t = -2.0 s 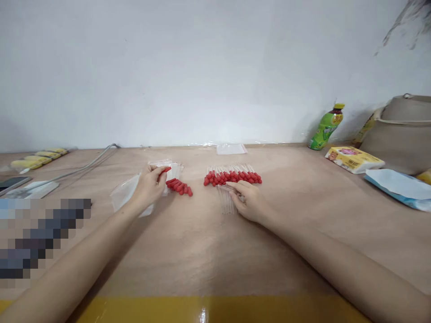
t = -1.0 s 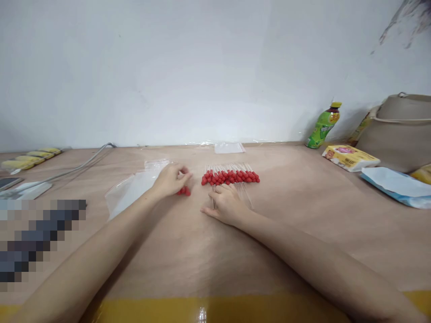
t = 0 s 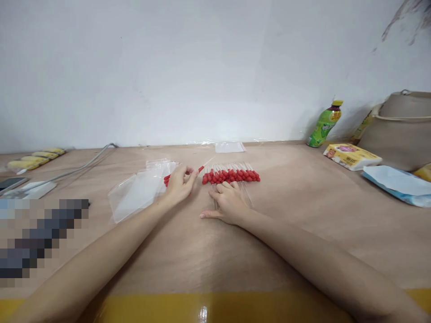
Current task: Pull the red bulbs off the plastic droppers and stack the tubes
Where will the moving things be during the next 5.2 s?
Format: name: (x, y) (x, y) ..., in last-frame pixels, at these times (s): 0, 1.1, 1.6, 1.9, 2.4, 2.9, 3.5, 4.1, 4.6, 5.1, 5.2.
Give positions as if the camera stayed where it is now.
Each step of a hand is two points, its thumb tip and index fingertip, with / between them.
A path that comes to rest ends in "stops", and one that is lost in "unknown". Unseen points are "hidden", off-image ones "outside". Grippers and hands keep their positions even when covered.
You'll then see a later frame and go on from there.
red rubber bulb: (200, 170) (213, 209) (215, 214) (214, 216) (206, 211) (170, 169) hidden hidden hidden hidden hidden
clear dropper tube: (208, 162) (220, 209) (221, 214) (222, 216) (236, 199) (220, 189) (211, 191) hidden hidden hidden hidden
red rubber bulb: hidden hidden hidden hidden hidden (205, 180) (205, 180) (204, 175) (201, 192) (212, 203) (214, 203)
clear dropper tube: hidden hidden hidden hidden hidden hidden hidden (208, 167) (216, 187) (224, 205) (224, 205)
left hand: (197, 171)/(195, 175) (216, 212)/(219, 208) (216, 217)/(220, 215) (216, 218)/(219, 217) (205, 210)/(208, 208) (171, 171)/(168, 168) (188, 173)/(185, 174) (207, 177)/(205, 177) (195, 194)/(193, 196) (207, 209)/(211, 200) (213, 212)/(218, 199)
right hand: (200, 214)/(213, 198) (223, 213)/(217, 207) (226, 218)/(217, 212) (227, 219)/(220, 212) (241, 204)/(235, 199) (227, 194)/(219, 191) (210, 198)/(213, 200) (207, 206)/(213, 197) (231, 204)/(229, 183) (229, 206)/(224, 204) (228, 207)/(223, 204)

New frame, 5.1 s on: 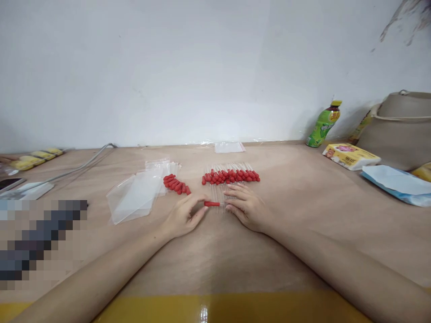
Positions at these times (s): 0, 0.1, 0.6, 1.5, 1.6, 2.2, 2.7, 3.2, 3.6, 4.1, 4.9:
red rubber bulb: (211, 204) (213, 203) (217, 209) (214, 215) (214, 216) (164, 169) (168, 174) hidden hidden hidden hidden
clear dropper tube: (224, 205) (223, 205) (222, 210) (222, 215) (222, 216) (228, 187) (215, 194) hidden hidden hidden hidden
red rubber bulb: hidden hidden hidden hidden hidden hidden (204, 180) (204, 180) (203, 180) (200, 182) (216, 208)
clear dropper tube: hidden hidden hidden hidden hidden hidden hidden hidden (206, 171) (211, 175) (222, 208)
left hand: (207, 209)/(210, 201) (213, 212)/(218, 199) (218, 212)/(222, 207) (215, 218)/(219, 216) (214, 219)/(219, 217) (168, 170)/(172, 166) (171, 174)/(172, 172) (178, 175)/(178, 176) (208, 184)/(201, 184) (196, 187)/(195, 186) (219, 212)/(222, 206)
right hand: (229, 206)/(223, 204) (228, 207)/(223, 205) (224, 214)/(217, 209) (232, 219)/(222, 213) (236, 218)/(223, 214) (236, 193)/(229, 186) (220, 195)/(221, 196) (207, 204)/(218, 199) (223, 199)/(227, 195) (237, 198)/(236, 183) (227, 210)/(221, 204)

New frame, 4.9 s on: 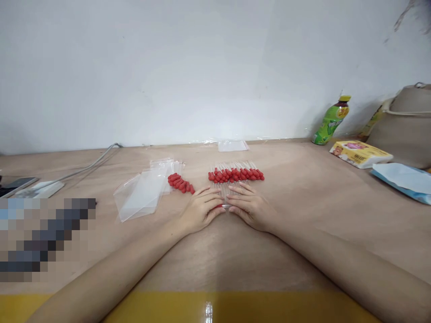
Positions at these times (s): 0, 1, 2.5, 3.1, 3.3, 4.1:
red rubber bulb: (220, 206) (220, 211) (164, 167) hidden hidden hidden
clear dropper tube: (226, 206) (227, 211) (211, 189) hidden hidden hidden
red rubber bulb: hidden hidden (211, 177) (211, 175) (211, 174) (211, 201)
clear dropper tube: hidden hidden hidden hidden (214, 167) (225, 200)
left hand: (223, 210)/(226, 205) (221, 213)/(225, 213) (168, 166)/(168, 169) (217, 177)/(208, 178) (217, 177)/(209, 180) (206, 204)/(206, 201)
right hand: (231, 209)/(225, 203) (236, 215)/(228, 210) (208, 202)/(210, 200) (200, 207)/(211, 199) (214, 203)/(221, 200) (230, 207)/(226, 192)

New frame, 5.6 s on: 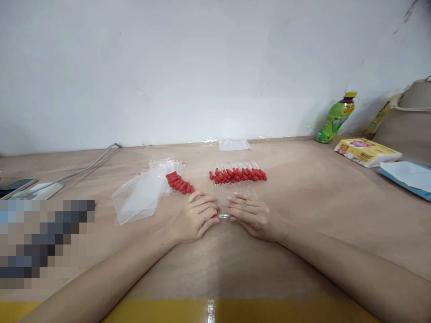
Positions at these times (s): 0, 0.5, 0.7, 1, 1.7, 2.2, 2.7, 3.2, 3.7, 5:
red rubber bulb: (216, 216) (176, 173) (166, 162) (167, 164) (167, 173) hidden hidden hidden hidden hidden
clear dropper tube: (225, 216) (239, 196) (230, 183) (211, 182) (212, 191) hidden hidden hidden hidden hidden
red rubber bulb: (211, 176) (211, 176) (211, 176) (211, 176) (211, 176) (211, 176) (208, 171) (215, 202) (222, 207) hidden
clear dropper tube: hidden hidden hidden hidden hidden hidden (212, 164) (230, 202) (228, 208) (231, 209)
left hand: (218, 217)/(219, 218) (183, 183)/(185, 189) (165, 162)/(170, 165) (172, 166)/(169, 163) (169, 163)/(169, 170) (199, 173)/(196, 174) (208, 173)/(204, 178) (208, 205)/(209, 202) (222, 211)/(225, 205) (211, 207)/(214, 206)
right hand: (235, 219)/(225, 213) (243, 197)/(237, 192) (238, 190)/(231, 183) (216, 188)/(210, 186) (195, 212)/(208, 199) (219, 215)/(221, 206) (229, 217)/(227, 207) (234, 207)/(229, 189) (232, 209)/(226, 203) (248, 208)/(234, 205)

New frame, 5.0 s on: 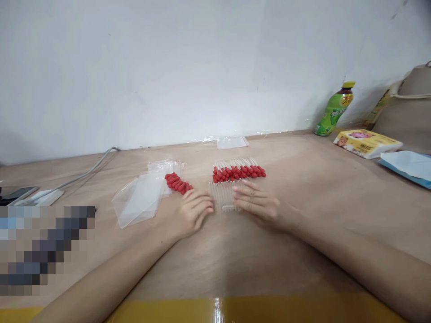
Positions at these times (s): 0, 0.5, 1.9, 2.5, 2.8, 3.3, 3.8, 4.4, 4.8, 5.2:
clear dropper tube: (230, 208) (262, 182) (258, 190) hidden hidden hidden hidden hidden hidden hidden
red rubber bulb: hidden (215, 170) (208, 166) (214, 204) (221, 207) (222, 211) (222, 214) (192, 192) (174, 174) (169, 176)
clear dropper tube: hidden hidden (211, 157) (229, 202) (228, 207) (229, 211) (229, 214) (249, 185) (252, 180) (249, 190)
left hand: (210, 207)/(213, 206) (185, 182)/(186, 177) (209, 168)/(205, 175) (211, 206)/(208, 204) (221, 210)/(224, 201) (223, 213)/(226, 210) (223, 216)/(224, 216) (194, 192)/(199, 191) (175, 177)/(177, 169) (174, 178)/(171, 177)
right hand: (247, 206)/(233, 203) (268, 186)/(260, 180) (260, 190)/(255, 183) (235, 207)/(231, 198) (235, 206)/(232, 204) (235, 213)/(229, 211) (242, 218)/(232, 214) (259, 193)/(251, 187) (259, 186)/(252, 181) (248, 193)/(247, 188)

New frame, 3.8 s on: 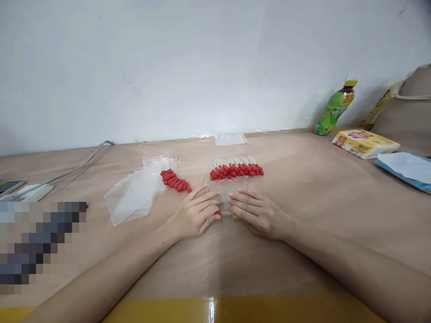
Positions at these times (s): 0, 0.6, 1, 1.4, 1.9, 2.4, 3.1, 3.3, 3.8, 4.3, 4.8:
red rubber bulb: (218, 213) (188, 189) (169, 170) (164, 173) (162, 174) hidden hidden hidden hidden hidden hidden
clear dropper tube: (226, 213) (246, 183) (250, 179) (246, 188) hidden hidden hidden hidden hidden hidden hidden
red rubber bulb: hidden hidden hidden hidden hidden hidden (219, 169) (209, 167) (209, 189) (218, 200) (220, 207)
clear dropper tube: hidden hidden hidden hidden hidden hidden (219, 161) (213, 161) (223, 188) (231, 201) (227, 207)
left hand: (219, 215)/(220, 215) (190, 189)/(195, 189) (171, 174)/(172, 165) (169, 175)/(167, 173) (169, 172)/(168, 169) (175, 171)/(175, 168) (222, 174)/(216, 171) (215, 168)/(212, 168) (204, 192)/(206, 189) (215, 206)/(221, 197) (223, 209)/(227, 205)
right hand: (238, 217)/(228, 213) (256, 191)/(248, 185) (256, 184)/(249, 179) (245, 191)/(243, 186) (244, 192)/(245, 185) (245, 192)/(244, 186) (250, 187)/(248, 182) (250, 187)/(248, 182) (247, 194)/(245, 174) (238, 203)/(234, 201) (233, 211)/(225, 205)

